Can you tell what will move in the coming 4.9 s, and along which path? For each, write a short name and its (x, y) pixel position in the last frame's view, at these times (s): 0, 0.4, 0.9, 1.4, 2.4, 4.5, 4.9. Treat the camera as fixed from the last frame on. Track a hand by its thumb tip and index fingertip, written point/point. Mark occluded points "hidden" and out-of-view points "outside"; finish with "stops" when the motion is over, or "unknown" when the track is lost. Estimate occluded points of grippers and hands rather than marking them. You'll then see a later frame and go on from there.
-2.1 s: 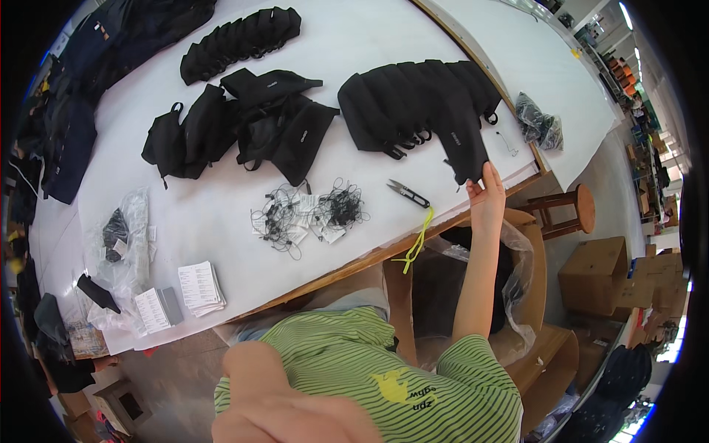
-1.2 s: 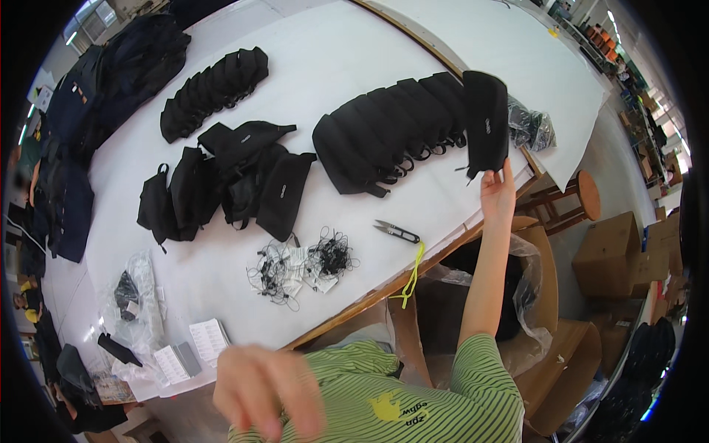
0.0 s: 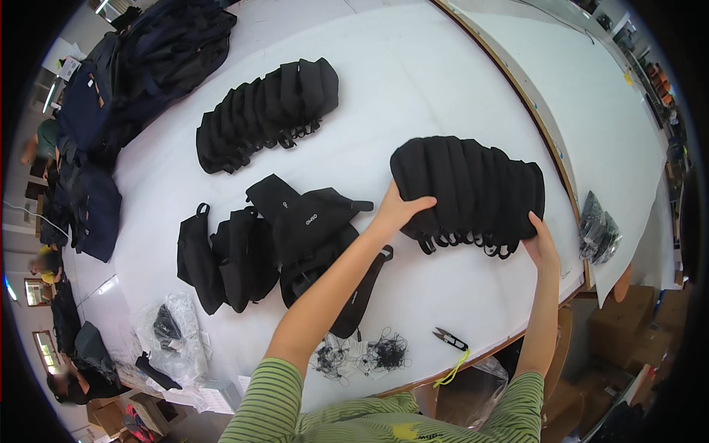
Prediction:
black zip pouch: (534, 197) (486, 102) (422, 65) (413, 71) (410, 62) stops
stacked row of black pouches: (465, 193) (420, 98) (366, 75) (349, 81) (355, 79) stops
loose pile of black pouches: (282, 249) (282, 249) (282, 249) (282, 249) (291, 253) (256, 326) (256, 326)
black zip pouch: hidden (319, 291) (319, 291) (319, 291) (265, 288) (249, 361) (249, 361)
folded black and white hang tag: hidden hidden hidden hidden hidden (258, 400) (267, 424)
thin black tag string: hidden hidden hidden hidden hidden (313, 394) (308, 409)
left hand: (438, 198)/(420, 169) (387, 89)/(373, 84) (335, 79)/(308, 83) (300, 94)/(292, 78) (263, 238)/(258, 226) (250, 401)/(243, 399) (277, 429)/(266, 413)
right hand: (532, 211)/(522, 204) (488, 109)/(482, 112) (424, 61)/(424, 68) (422, 65)/(427, 59) (335, 230)/(339, 200) (312, 402)/(317, 397) (319, 396)/(318, 394)

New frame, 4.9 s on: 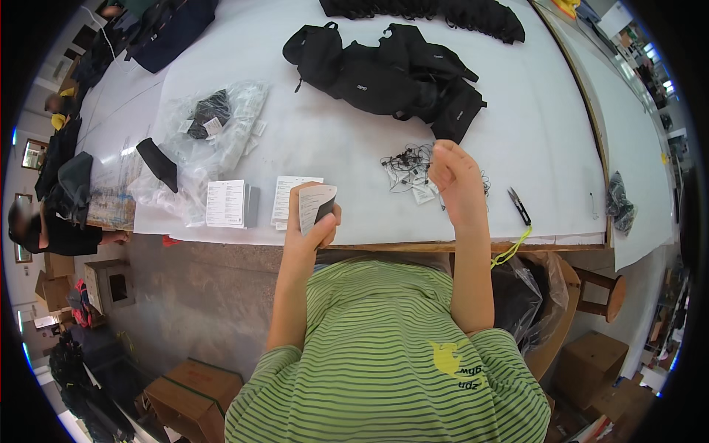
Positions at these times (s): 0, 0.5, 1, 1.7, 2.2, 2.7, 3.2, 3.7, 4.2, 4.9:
black zip pouch: (377, 84) (377, 84) (377, 84) (377, 84) (377, 84) (377, 80) (363, 172) (359, 181) (353, 194) (349, 197)
folded black and white hang tag: (317, 208) (354, 222) (367, 233) (375, 252) (382, 264) (382, 249) (402, 241) (390, 236) (395, 222) (386, 240)
thin black tag string: (423, 159) (382, 209) (386, 215) (389, 226) (387, 232) (384, 232) (409, 234) (394, 222) (393, 231) (390, 247)
left hand: (332, 215)/(325, 192) (369, 221)/(365, 201) (376, 227)/(374, 208) (369, 225)/(377, 225) (380, 229)/(378, 229) (364, 108)/(360, 79) (348, 179)/(344, 159) (362, 234)/(366, 216) (365, 246)/(361, 240) (374, 246)/(371, 245)
right hand: (438, 151)/(432, 155) (387, 217)/(390, 212) (387, 216)/(391, 211) (395, 230)/(397, 221) (391, 234)/(393, 233) (394, 245)/(394, 246) (414, 245)/(414, 247) (395, 237)/(399, 236) (379, 252)/(382, 244) (404, 252)/(413, 242)

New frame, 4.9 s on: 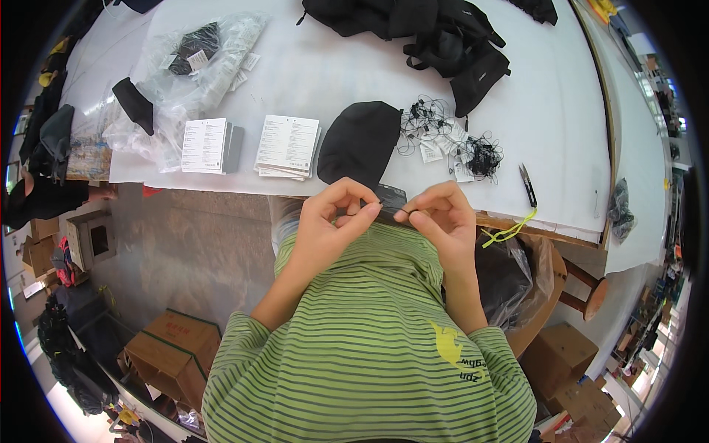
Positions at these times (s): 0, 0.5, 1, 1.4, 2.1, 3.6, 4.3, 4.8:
black zip pouch: (359, 144) (364, 147) (365, 147) (365, 148) (375, 155) (390, 181) (396, 180) (392, 175)
folded black and white hang tag: (390, 202) (394, 198) (392, 200) (395, 195) (427, 192) (417, 235) (419, 234) (424, 232)
left hand: (375, 207)/(371, 204) (388, 222)/(381, 220) (386, 224)/(378, 221) (386, 225)/(381, 220) (365, 156)/(394, 151) (366, 196)/(385, 181) (370, 196)/(387, 185) (382, 208)/(404, 196)
right hand: (410, 218)/(421, 207) (401, 207)/(404, 205) (399, 206)/(400, 206) (398, 206)/(397, 210) (410, 208)/(415, 214) (415, 186)/(418, 186) (417, 179)/(420, 178) (421, 166)/(422, 162)

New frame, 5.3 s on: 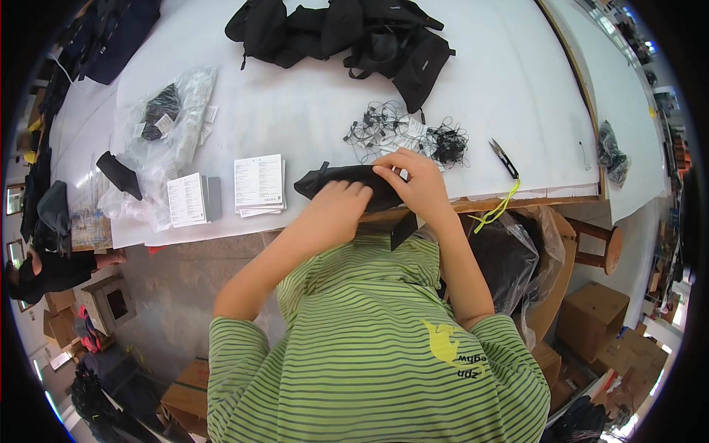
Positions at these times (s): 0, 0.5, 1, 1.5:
black zip pouch: (354, 185) (352, 180) (350, 166) (356, 181)
folded black and white hang tag: (403, 229) (403, 220) (391, 188) (421, 197)
left hand: (351, 217)/(365, 201) (343, 205)/(358, 174) (363, 196)/(384, 159) (372, 206)/(420, 192)
right hand: (379, 170)/(380, 166) (412, 196)/(421, 171) (385, 202)/(390, 183) (442, 173)/(407, 174)

